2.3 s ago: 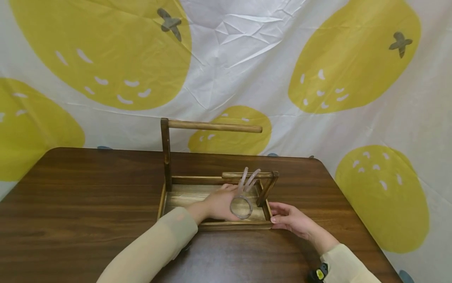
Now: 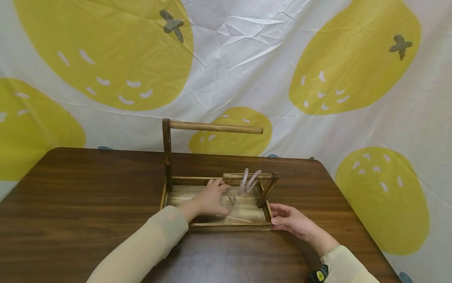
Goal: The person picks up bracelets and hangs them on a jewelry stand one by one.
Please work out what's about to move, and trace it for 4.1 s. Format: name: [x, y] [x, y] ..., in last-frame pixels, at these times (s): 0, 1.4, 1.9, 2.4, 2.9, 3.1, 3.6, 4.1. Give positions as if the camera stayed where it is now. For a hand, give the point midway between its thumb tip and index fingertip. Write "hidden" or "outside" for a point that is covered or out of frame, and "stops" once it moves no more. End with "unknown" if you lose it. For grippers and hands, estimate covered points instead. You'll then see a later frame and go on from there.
translucent pale pink bangle bracelet: [227, 198] [214, 187] [210, 182] [208, 179] [207, 177] [206, 176] [208, 176] [210, 175]
left hand: [233, 195] [221, 183] [219, 178] [217, 174] [214, 173] [214, 172] [216, 172] [218, 171]

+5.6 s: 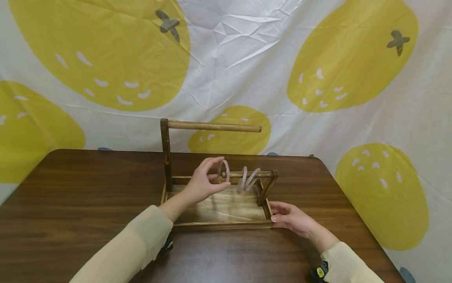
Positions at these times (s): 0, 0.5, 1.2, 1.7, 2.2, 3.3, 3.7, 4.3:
translucent pale pink bangle bracelet: [224, 172] [227, 172] [232, 171] [235, 172] [237, 173] [237, 178] stops
left hand: [230, 168] [233, 168] [238, 168] [239, 168] [241, 170] [241, 173] [241, 173] [237, 172]

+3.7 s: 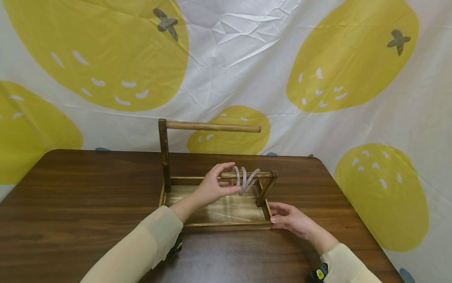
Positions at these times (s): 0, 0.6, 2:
left hand: [240, 174] [236, 173] [215, 176]

